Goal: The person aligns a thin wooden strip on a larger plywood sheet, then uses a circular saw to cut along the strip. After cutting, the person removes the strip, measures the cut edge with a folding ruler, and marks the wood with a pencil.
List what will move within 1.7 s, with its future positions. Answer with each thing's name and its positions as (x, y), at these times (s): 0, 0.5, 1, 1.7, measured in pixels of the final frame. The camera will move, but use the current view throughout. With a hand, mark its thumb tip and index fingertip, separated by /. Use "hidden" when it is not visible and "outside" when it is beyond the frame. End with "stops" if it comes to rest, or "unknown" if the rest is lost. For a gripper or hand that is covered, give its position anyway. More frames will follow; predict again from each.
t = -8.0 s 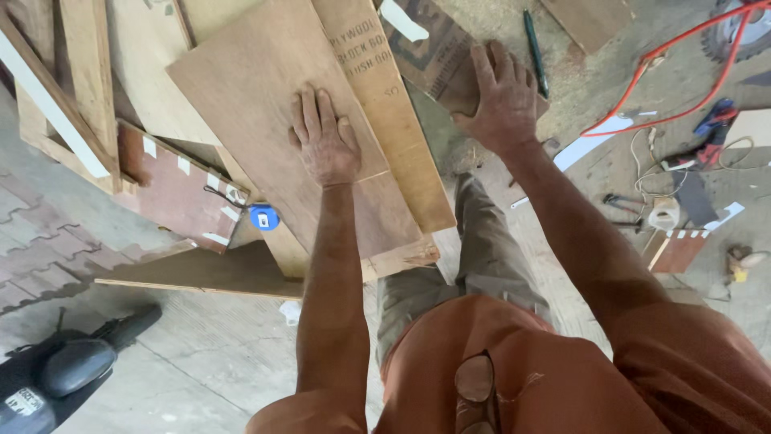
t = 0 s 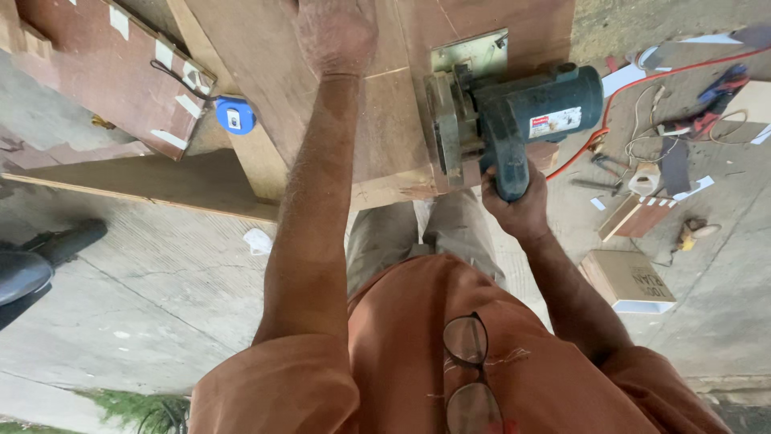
teal circular saw with wooden base: (512, 118) (513, 89) (514, 48) outside
right hand: (487, 182)/(496, 171) (487, 156)/(494, 144) (486, 121)/(493, 108) (486, 61)/(494, 42)

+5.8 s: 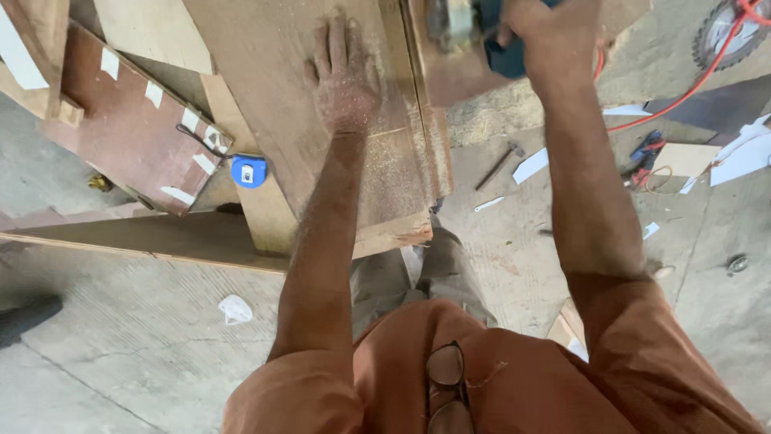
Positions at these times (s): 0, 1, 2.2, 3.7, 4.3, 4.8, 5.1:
large brown plywood sheet: (307, 96) (307, 96) (314, 83) (180, 40) stops
brown wooden strip: hidden (399, 71) (399, 71) (404, 113) (419, 140) (419, 153) (467, 149)
teal circular saw with wooden base: (500, 24) outside (730, 31) stops
left hand: (371, 60)/(352, 20) (363, 64)/(342, 26) (316, 154)/(292, 128) (281, 181)/(278, 168) (403, 183)/(413, 176) (410, 210)/(408, 191) (401, 239)/(400, 214)
right hand: (514, 5)/(515, 3) (756, 6)/outside (394, 199)/(413, 163) (404, 196)/(435, 155) (438, 238)/(404, 205) (428, 277)/(400, 239) (455, 265)/(454, 245)

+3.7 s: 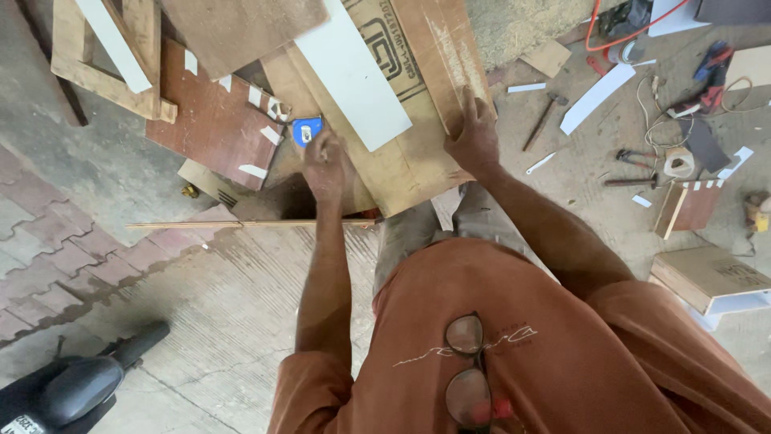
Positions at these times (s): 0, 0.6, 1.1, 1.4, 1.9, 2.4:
brown wooden strip: (434, 54) (452, 64) (454, 75) (502, 68) (652, 158) (744, 218)
left hand: (333, 141)/(328, 131) (444, 110)/(453, 108) (456, 135)/(451, 120) (452, 166)/(447, 144) (631, 182)/(629, 170) (757, 223)/(757, 211)
right hand: (448, 138)/(471, 86) (489, 149)/(449, 130) (487, 195)/(452, 170) (512, 199)/(507, 183) (613, 296)/(613, 292) (625, 295)/(616, 288)

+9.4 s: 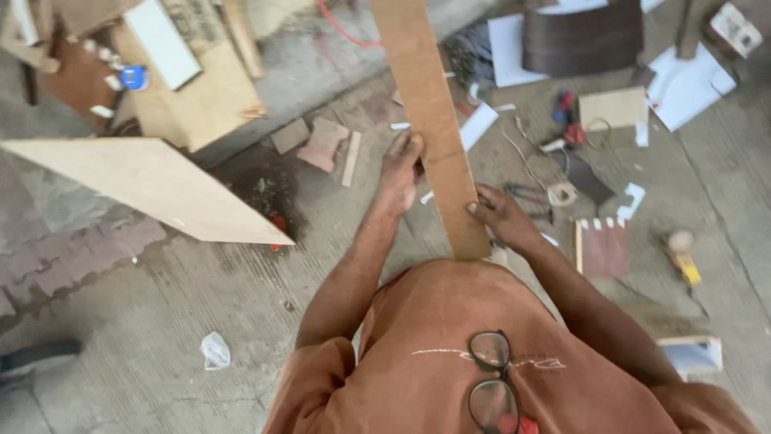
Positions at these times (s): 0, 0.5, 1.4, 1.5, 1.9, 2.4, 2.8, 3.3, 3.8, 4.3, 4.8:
large brown plywood sheet: (84, 12) (84, 12) (84, 12) (84, 12) (84, 12) (84, 12) (84, 12) (114, 18) (150, 40) (175, 47) (177, 67)
brown wooden strip: (429, 121) (307, 118) (212, 32) (208, 22) (220, 15) (223, 16) (227, 28) (242, 38) (245, 47) (242, 55) (242, 72)
narrow plywood strip with printed text: (242, 36) (242, 36) (242, 36) outside outside outside stops
left hand: (418, 137)/(426, 126) (300, 120)/(302, 108) (206, 37)/(199, 34) (200, 21)/(192, 17) (207, 6)/(195, 3) (206, 22)/(206, 17) (139, 36)/(132, 36) (83, 25)/(91, 32) (129, 79)/(139, 87) (156, 104)/(169, 114) (152, 108)/(163, 118)
right hand: (469, 207)/(460, 190) (349, 175)/(345, 163) (244, 40)/(254, 7) (231, 26)/outside (250, 10)/outside (233, 49)/(238, 13) (236, 49)/(240, 12) (241, 43)/(255, 16) (245, 46)/(256, 21) (233, 43)/(241, 23) (241, 80)/(248, 51)

